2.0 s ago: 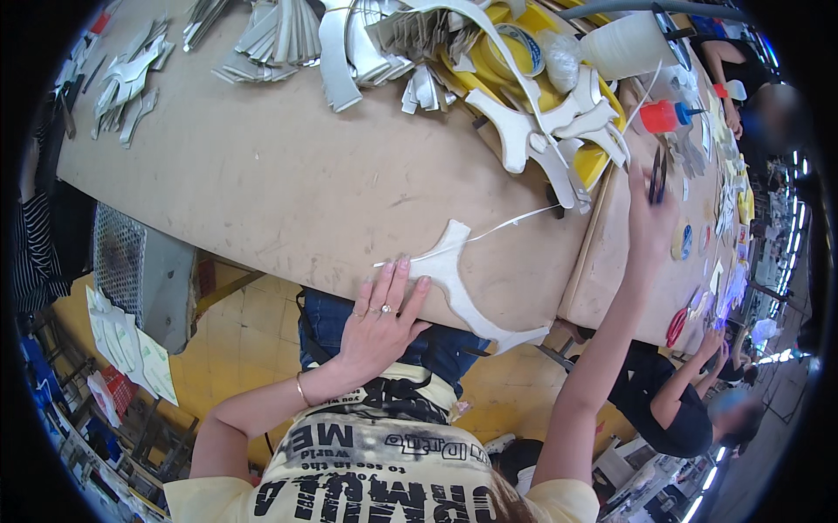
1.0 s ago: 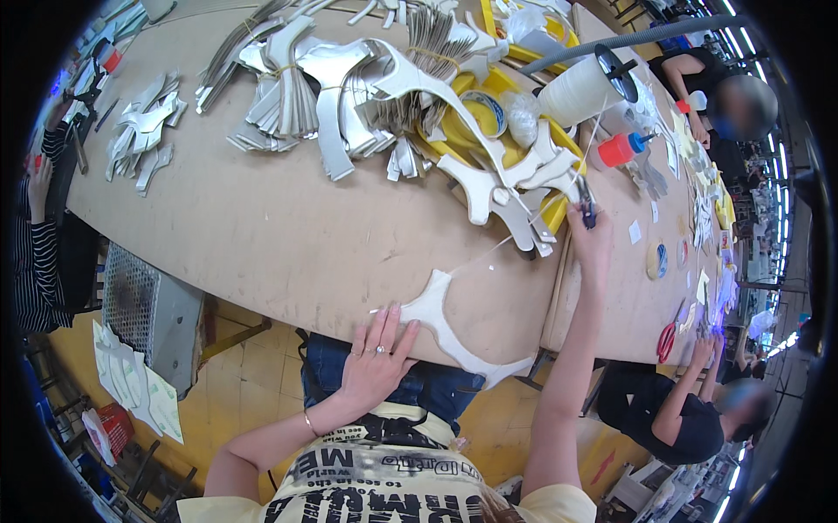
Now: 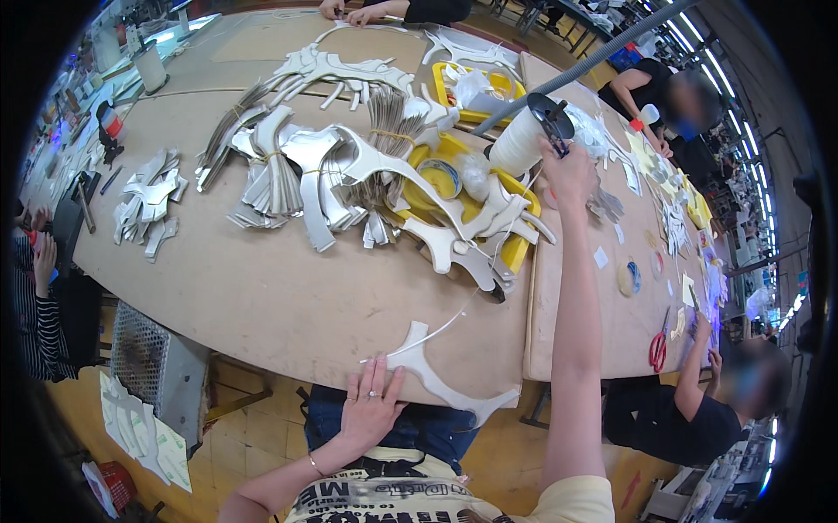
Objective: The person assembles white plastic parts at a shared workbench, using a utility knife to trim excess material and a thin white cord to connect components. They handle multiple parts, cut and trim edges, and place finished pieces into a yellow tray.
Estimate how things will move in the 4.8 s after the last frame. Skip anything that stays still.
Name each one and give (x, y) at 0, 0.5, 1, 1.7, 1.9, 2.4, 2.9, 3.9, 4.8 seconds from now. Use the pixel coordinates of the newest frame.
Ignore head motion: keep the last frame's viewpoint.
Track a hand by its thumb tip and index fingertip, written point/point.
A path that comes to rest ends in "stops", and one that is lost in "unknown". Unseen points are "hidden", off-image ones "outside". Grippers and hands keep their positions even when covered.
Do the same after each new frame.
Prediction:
blue thread snips: (557, 141) (540, 142) (580, 201) (659, 438) (617, 418) (510, 352) (429, 365) (426, 347) (426, 342)
thin white cord: (482, 281) (478, 285) (481, 282) (626, 428) (585, 416) (522, 307) (508, 350) (501, 342) (504, 338)
right hand: (537, 141)/(557, 150) (540, 146)/(550, 144) (578, 201)/(584, 201) (642, 418)/(642, 420) (608, 405)/(607, 404) (513, 349)/(513, 325) (421, 369)/(426, 353) (413, 358)/(423, 352) (415, 352)/(427, 350)

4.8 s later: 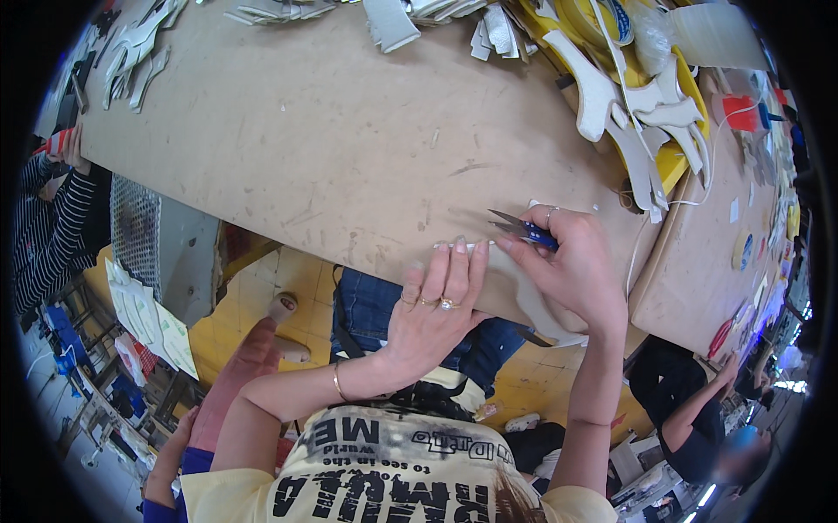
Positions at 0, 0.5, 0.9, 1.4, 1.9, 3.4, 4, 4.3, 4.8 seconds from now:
white Y-shaped curved piece: (516, 275) (516, 273) (437, 275) (454, 274) (462, 265) (398, 249) (384, 251) (400, 245) (422, 225)
blue thread snips: (529, 231) (527, 231) (452, 226) (494, 248) (520, 300) hidden hidden hidden (605, 352)
thin white cord: (632, 268) (634, 260) (614, 295) (608, 302) (608, 304) (527, 257) (498, 252) (525, 250) (578, 259)
left hand: (482, 304)/(476, 247) (493, 317)/(486, 244) (441, 304)/(418, 223) (456, 316)/(447, 242) (459, 317)/(448, 243) (411, 289)/(394, 227) (400, 287)/(376, 223) (419, 287)/(387, 218) (414, 209)/(358, 205)
right hand: (510, 243)/(527, 242) (514, 243)/(528, 236) (456, 233)/(465, 226) (468, 250)/(486, 245) (479, 298)/(497, 299) (456, 257)/(457, 248) (532, 293)/(532, 287) (554, 286)/(557, 275) (590, 358)/(599, 352)

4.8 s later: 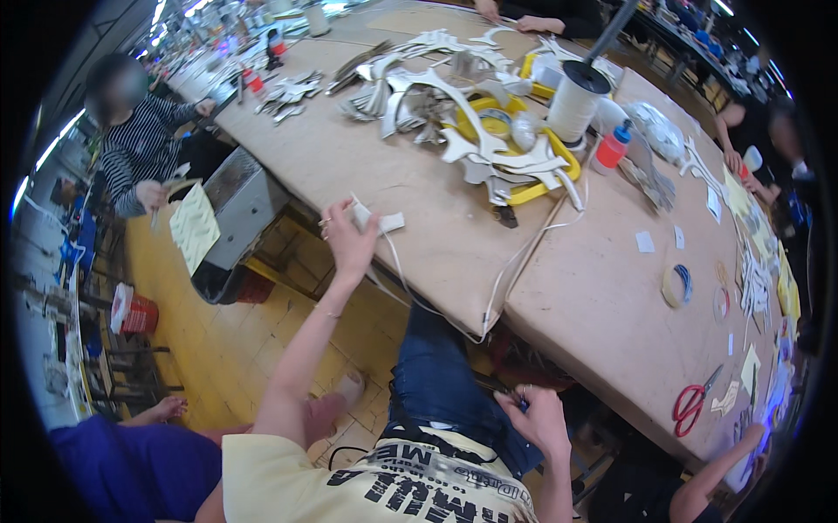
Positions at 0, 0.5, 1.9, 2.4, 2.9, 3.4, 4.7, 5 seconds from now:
white Y-shaped curved piece: (377, 230) (375, 248) (563, 318) (565, 311) (569, 293) (572, 296) (565, 302) (567, 301)
blue thread snips: (519, 399) (438, 325) (658, 359) (522, 415) hidden hidden (644, 311) (656, 294)
thin white cord: (491, 301) (510, 274) (663, 323) (670, 364) (678, 365) (685, 339) (632, 334) (643, 317)
left hand: (375, 216)/(349, 202) (372, 233)/(348, 228) (561, 283)/(565, 247) (564, 275)/(568, 258) (565, 259)/(574, 234) (556, 267)/(564, 230) (574, 295)/(579, 274) (573, 299)/(579, 273)
right hand: (499, 398)/(513, 401) (432, 332)/(449, 301) (642, 359)/(654, 337) (512, 409)/(522, 407) (476, 387)/(480, 385) (501, 408)/(504, 404) (637, 311)/(649, 295) (652, 295)/(670, 281)

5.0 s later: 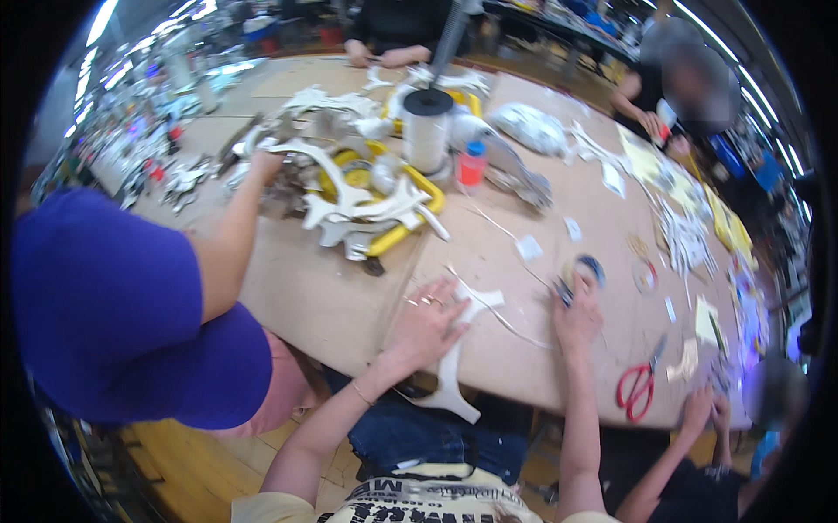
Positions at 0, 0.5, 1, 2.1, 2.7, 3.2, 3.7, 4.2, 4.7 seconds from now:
white Y-shaped curved piece: (458, 329) (471, 339) (469, 333) (475, 351) (480, 351) (478, 352) (481, 352) (485, 352) (488, 348)
blue thread snips: (563, 292) (555, 317) (506, 328) (496, 334) (510, 341) (499, 334) (507, 335) stops
thin white cord: (550, 320) (568, 296) (600, 332) (592, 321) stops
left hand: (464, 326)/(465, 299) (476, 335)/(475, 306) (469, 346)/(467, 318) (482, 377)/(474, 350) (479, 370)/(467, 330) unknown
right hand: (559, 294)/(575, 275) (537, 315)/(551, 299) (503, 335)/(513, 328) (486, 330)/(496, 333) (495, 338)/(507, 346) (484, 332)/(497, 343) (496, 336)/(507, 343) (494, 333)/(506, 342) (502, 333)/(509, 331)

